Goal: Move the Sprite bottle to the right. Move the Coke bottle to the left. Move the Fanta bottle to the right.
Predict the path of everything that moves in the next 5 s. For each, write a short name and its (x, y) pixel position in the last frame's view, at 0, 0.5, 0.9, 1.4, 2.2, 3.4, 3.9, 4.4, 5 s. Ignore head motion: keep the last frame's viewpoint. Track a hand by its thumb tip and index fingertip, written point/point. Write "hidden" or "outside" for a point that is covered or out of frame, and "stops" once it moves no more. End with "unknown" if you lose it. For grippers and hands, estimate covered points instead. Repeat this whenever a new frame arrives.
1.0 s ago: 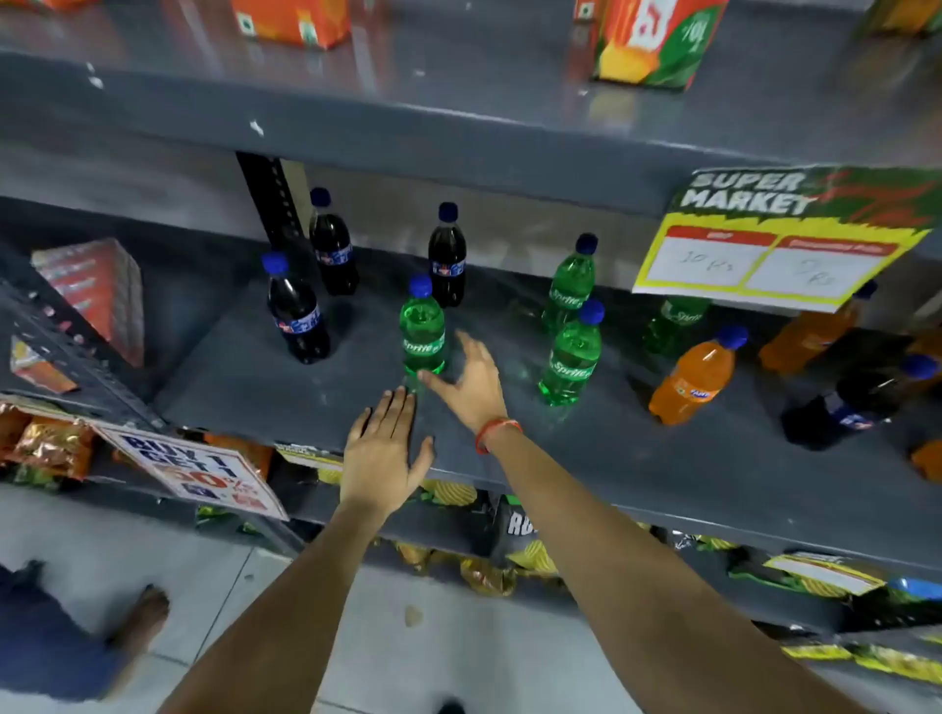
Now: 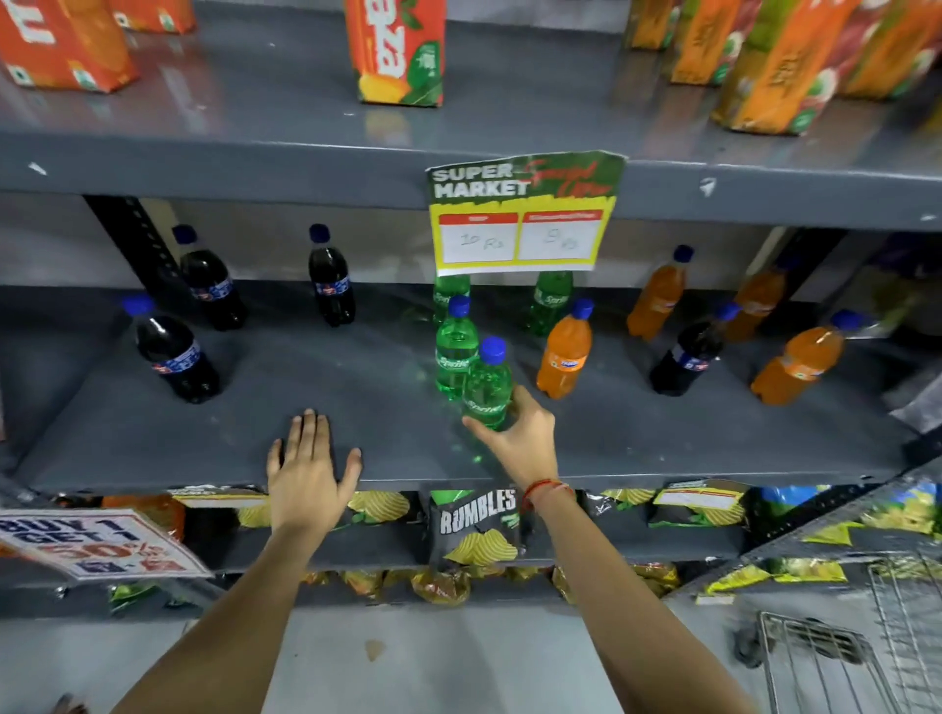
green Sprite bottle: (489, 387) (519, 388) stops
dark cola bottle: (690, 353) (690, 353) (696, 352) (670, 378) (368, 361) (304, 349) stops
orange Fanta bottle: (565, 350) (565, 350) (565, 350) (565, 350) (565, 350) (565, 350) (565, 350) (569, 346) (600, 348)
left hand: (355, 450)/(319, 429) (404, 453)/(363, 433) (404, 457)/(366, 435) (405, 454)/(366, 427) (304, 445)/(293, 415) (290, 439)/(283, 416) (455, 427)/(445, 409) (500, 457)/(481, 432) (502, 458)/(480, 431)
right hand: (465, 418)/(488, 394) (505, 430)/(537, 387) (655, 373)/(716, 370) (628, 399)/(656, 388) (345, 402)/(377, 375) (304, 399)/(332, 370) (534, 452)/(538, 442) (546, 384)/(584, 366) (573, 377)/(596, 376)

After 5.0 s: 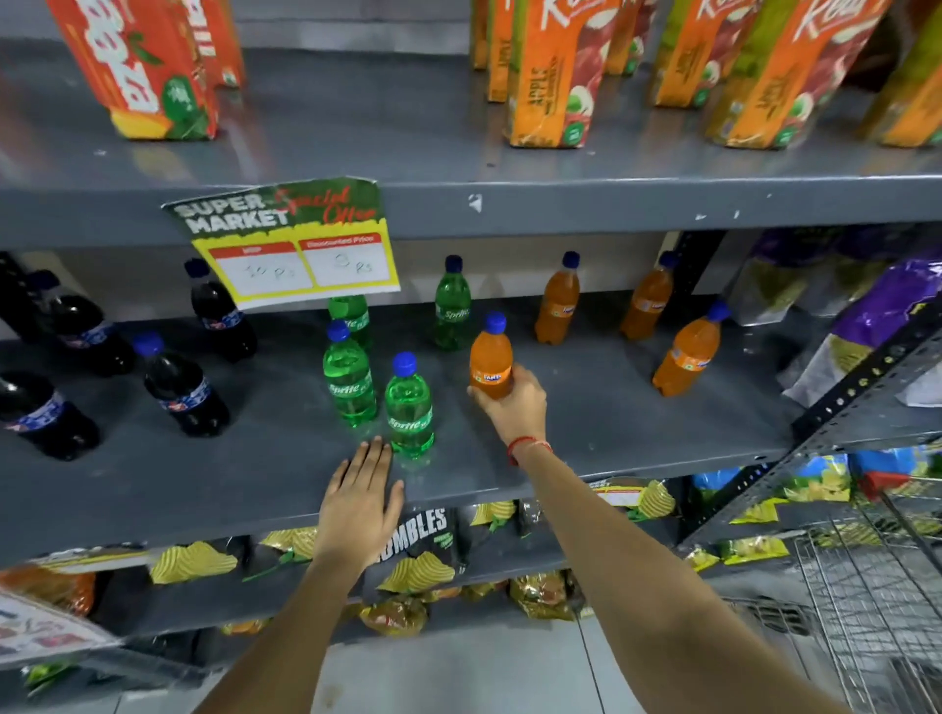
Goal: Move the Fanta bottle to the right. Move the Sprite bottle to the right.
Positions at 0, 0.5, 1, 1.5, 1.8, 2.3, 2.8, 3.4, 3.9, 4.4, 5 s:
green Sprite bottle: (409, 408) (409, 408) (409, 408) (409, 408) (411, 405) (479, 362) (468, 362) stops
orange Fanta bottle: (492, 358) (596, 355) (597, 352) (596, 356) (596, 356) (596, 356) (596, 356) (596, 356) (596, 356) (594, 357) (594, 367)
left hand: (398, 480)/(382, 454) (399, 471)/(381, 464) (400, 469)/(381, 462) (397, 476)/(382, 458) (396, 479)/(382, 456) (395, 480)/(383, 457) (395, 480)/(384, 456) (396, 480)/(384, 457) (397, 478)/(383, 457) (399, 469)/(384, 459) (382, 475)/(365, 466)
right hand: (471, 389)/(496, 385) (571, 386)/(590, 378) (573, 385)/(592, 368) (478, 437)/(511, 398) (401, 446)/(421, 415) (469, 397)/(483, 377) (458, 403)/(470, 378) (453, 403)/(474, 393) (450, 407)/(483, 379) (564, 384)/(605, 378) (538, 415)/(559, 415)

